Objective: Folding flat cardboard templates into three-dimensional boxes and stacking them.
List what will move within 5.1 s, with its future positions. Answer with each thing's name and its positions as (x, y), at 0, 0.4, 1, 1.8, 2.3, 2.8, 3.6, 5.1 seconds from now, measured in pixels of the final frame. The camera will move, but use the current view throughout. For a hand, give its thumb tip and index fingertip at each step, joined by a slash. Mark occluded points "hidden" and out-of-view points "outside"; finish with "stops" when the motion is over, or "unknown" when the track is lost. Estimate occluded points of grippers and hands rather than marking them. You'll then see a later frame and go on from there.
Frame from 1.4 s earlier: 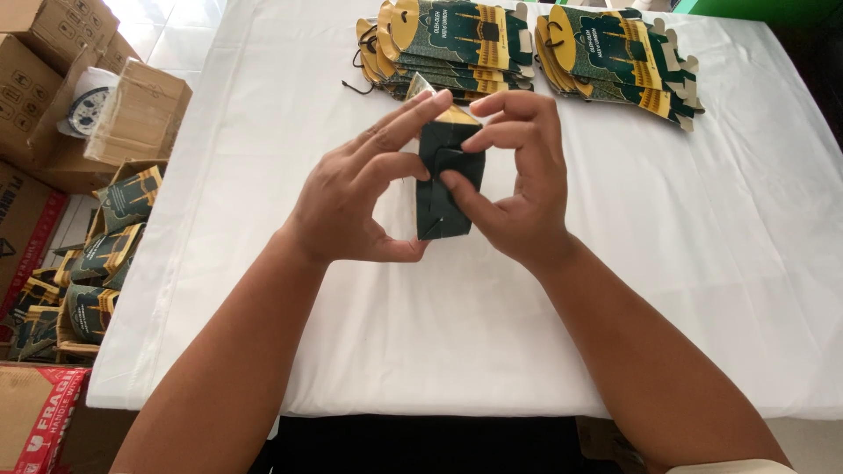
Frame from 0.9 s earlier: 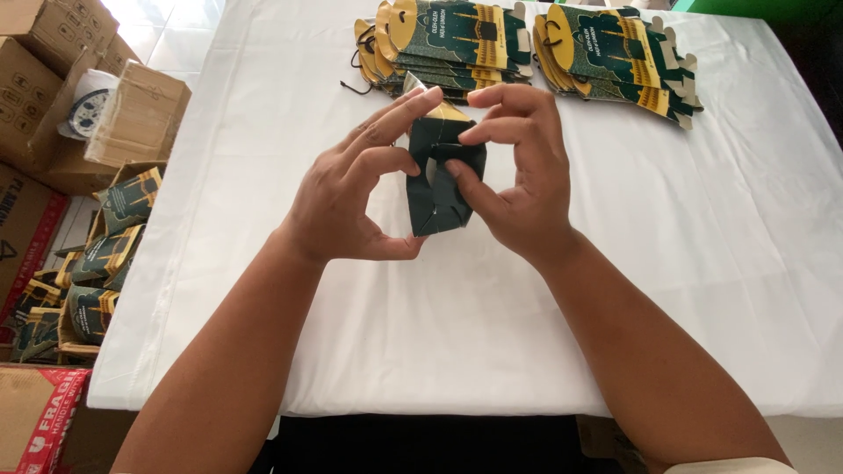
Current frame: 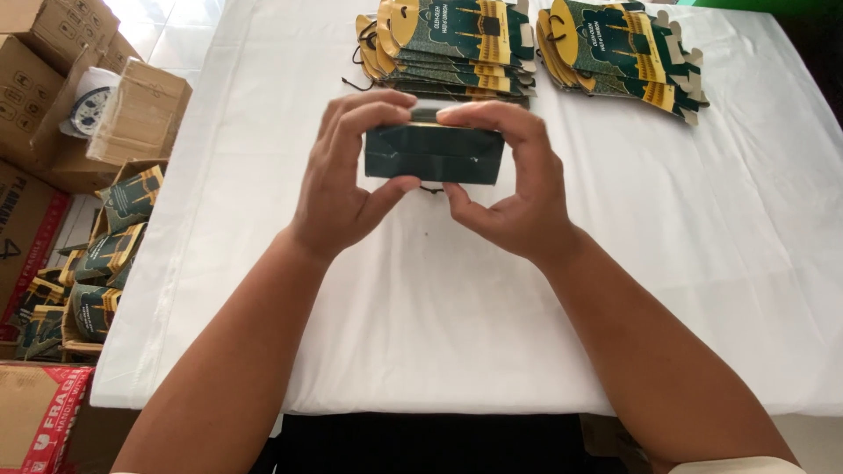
green and yellow cardboard box: (433, 145) (441, 149) (427, 129) (446, 119) (443, 141) (442, 149) (434, 157) (426, 168)
left hand: (417, 181)/(404, 113) (436, 216)/(406, 141) (423, 151)/(383, 91) (437, 168)/(384, 94) (454, 186)/(407, 97) (462, 193)/(423, 106) (410, 149)/(398, 93) (393, 147)/(382, 148)
right hand: (445, 184)/(472, 113) (456, 206)/(477, 109) (470, 163)/(505, 75) (488, 118)/(508, 70) (535, 88)/(501, 79) (503, 178)/(477, 177) (466, 149)/(463, 106) (464, 153)/(483, 149)

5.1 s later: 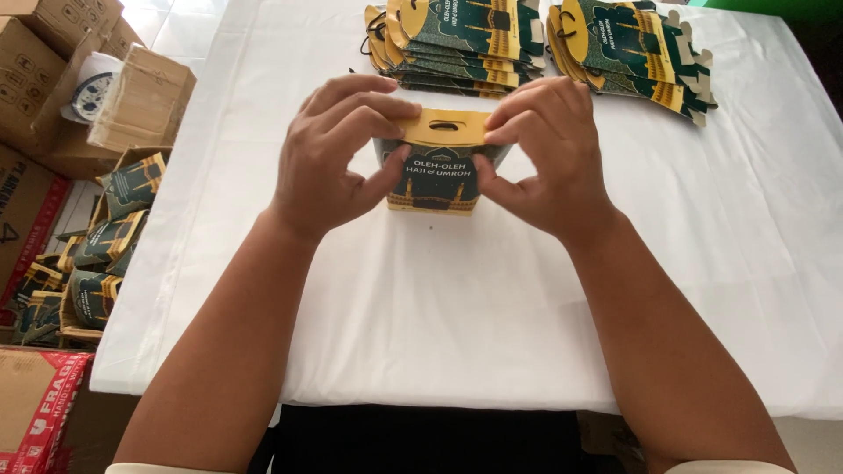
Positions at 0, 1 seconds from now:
left hand: (405, 139)/(394, 139) (419, 195)/(403, 127)
right hand: (476, 148)/(496, 144) (481, 145)/(506, 100)

